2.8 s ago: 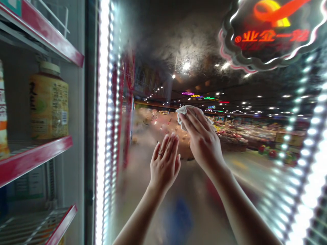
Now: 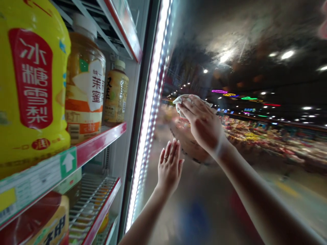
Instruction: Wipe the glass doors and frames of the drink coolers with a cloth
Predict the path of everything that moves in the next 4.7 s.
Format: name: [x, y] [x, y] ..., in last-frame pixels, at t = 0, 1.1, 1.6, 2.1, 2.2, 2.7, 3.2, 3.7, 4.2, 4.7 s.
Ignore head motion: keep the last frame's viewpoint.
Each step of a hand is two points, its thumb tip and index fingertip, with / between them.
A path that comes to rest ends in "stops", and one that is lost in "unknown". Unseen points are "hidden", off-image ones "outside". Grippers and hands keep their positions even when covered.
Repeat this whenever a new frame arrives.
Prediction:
white cloth: [188, 101] [160, 107] [160, 100] [161, 114] [162, 112] [157, 120] [158, 128] [172, 127] [183, 131] [190, 137]
glass cooler door with LED strips: [232, 136] [220, 129] [219, 130] [216, 135] [215, 134] [215, 145] [215, 151] [221, 150] [235, 162] [247, 171]
left hand: [177, 158]/[177, 143] [178, 158]/[178, 144] [173, 161]/[166, 145] [174, 161]/[166, 145] [174, 161]/[166, 145] [172, 162]/[169, 146] [167, 169]/[164, 152] [167, 168]/[163, 152] [168, 169]/[163, 152] [176, 171]/[175, 156]
right hand: [186, 116]/[172, 104] [161, 116]/[147, 106] [160, 107]/[148, 100] [163, 123]/[150, 115] [165, 122]/[150, 112] [158, 131]/[144, 120] [160, 140]/[146, 129] [174, 141]/[161, 126] [188, 145]/[173, 129] [196, 151]/[179, 134]

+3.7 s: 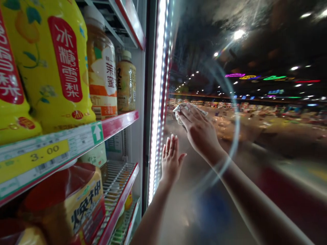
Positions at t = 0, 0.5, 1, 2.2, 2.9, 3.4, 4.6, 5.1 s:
white cloth: [182, 110] [193, 111] [201, 116] [276, 122] [319, 142] outside outside outside
glass cooler door with LED strips: [238, 129] [255, 139] [270, 147] [289, 150] [299, 146] [294, 140] [272, 137] [267, 139]
left hand: [181, 153]/[176, 137] [181, 153]/[175, 137] [190, 154]/[187, 138] [225, 164]/[231, 145] [261, 172]/[274, 149] [262, 171]/[278, 149] [289, 188]/[323, 169] [310, 202]/outside
right hand: [185, 123]/[171, 110] [200, 126]/[184, 110] [209, 130]/[190, 114] [285, 145]/[261, 121] outside outside outside outside

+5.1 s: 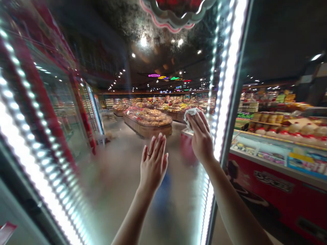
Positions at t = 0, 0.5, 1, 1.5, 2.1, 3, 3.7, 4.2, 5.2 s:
white cloth: [191, 114] [200, 113] [207, 115] [211, 124] [208, 131] [205, 137] [219, 144] [215, 145] [177, 135]
glass cooler door with LED strips: [138, 126] [137, 124] [148, 123] [157, 132] [170, 134] [177, 131] [184, 136] [185, 139] [160, 129]
left hand: [163, 153]/[164, 138] [165, 154]/[167, 140] [167, 153]/[168, 139] [217, 145]/[230, 128] [208, 139]/[215, 128] [204, 149]/[215, 136] [212, 155]/[228, 143] [211, 157]/[226, 145] [174, 151]/[185, 137]
right hand: [194, 129]/[189, 115] [202, 129]/[196, 111] [209, 128]/[202, 115] [210, 134]/[206, 129] [211, 147]/[234, 132] [214, 147]/[237, 132] [220, 155]/[241, 135] [230, 158]/[243, 137] [187, 165]/[198, 147]

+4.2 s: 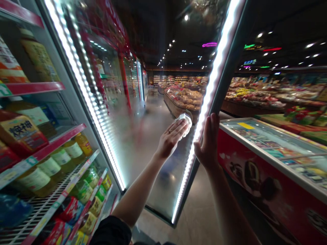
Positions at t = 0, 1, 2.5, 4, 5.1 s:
white cloth: [185, 122] [151, 103] [125, 98] [104, 97] [97, 101]
glass cooler door with LED strips: [149, 105] [146, 98] [141, 97] [135, 94] [133, 94]
left hand: [181, 133]/[190, 124] [149, 116]/[152, 105] [124, 108]/[123, 98] [106, 104]/[105, 95] [99, 107]/[99, 98]
right hand: [195, 139]/[209, 120] [160, 132]/[166, 118] [131, 120]/[134, 108] [121, 116]/[122, 103] [121, 117]/[122, 103]

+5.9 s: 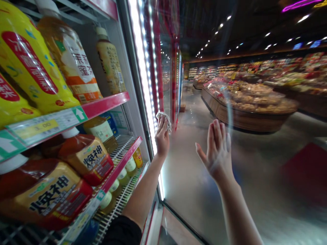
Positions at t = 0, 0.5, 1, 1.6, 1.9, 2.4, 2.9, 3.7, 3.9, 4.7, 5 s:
white cloth: [163, 121] [176, 127] [179, 127] [200, 134] [198, 127] [205, 131] [220, 138] [261, 139] [258, 153] [292, 157] [318, 149]
glass cooler door with LED strips: [232, 119] [238, 124] [236, 123] [237, 125] [239, 125] [238, 122] [236, 115] [234, 113] [234, 111] [251, 115] [253, 116]
left hand: [166, 129]/[169, 118] [178, 135]/[181, 124] [182, 136]/[185, 125] [201, 144]/[205, 131] [200, 140]/[206, 127] [207, 144]/[215, 133] [219, 152]/[232, 143] [251, 159]/[277, 148] [249, 165]/[275, 157] [285, 170]/[325, 163] [305, 168]/outside
right hand: [198, 144]/[214, 127] [223, 159]/[256, 149] [222, 158]/[257, 148] [223, 157]/[256, 148] [226, 161]/[259, 150] [236, 168]/[283, 163] [250, 177]/[302, 174] [257, 181]/[308, 177] [271, 189]/[326, 185] outside outside

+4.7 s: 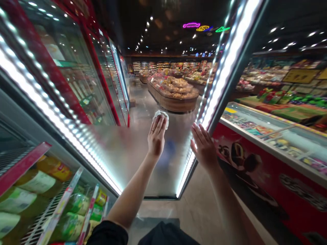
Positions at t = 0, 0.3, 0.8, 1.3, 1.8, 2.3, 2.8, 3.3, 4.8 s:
white cloth: [161, 118] [171, 110] [191, 110] [191, 116] [194, 120] [195, 123] [182, 125] [172, 124] [119, 127]
glass cooler door with LED strips: [141, 95] [142, 96] [146, 94] [154, 96] [154, 99] [153, 98] [148, 98] [146, 97] [130, 102]
left hand: [163, 128]/[169, 117] [171, 123]/[178, 112] [188, 122]/[198, 111] [190, 127]/[198, 116] [188, 131]/[197, 121] [190, 133]/[198, 122] [179, 135]/[187, 125] [169, 134]/[176, 125] [120, 136]/[121, 126]
right hand: [192, 139]/[190, 125] [199, 135]/[192, 124] [206, 135]/[199, 123] [208, 137]/[214, 126] [206, 137]/[211, 126] [204, 138]/[209, 125] [196, 139]/[199, 126] [185, 140]/[186, 126] [141, 139]/[136, 125]

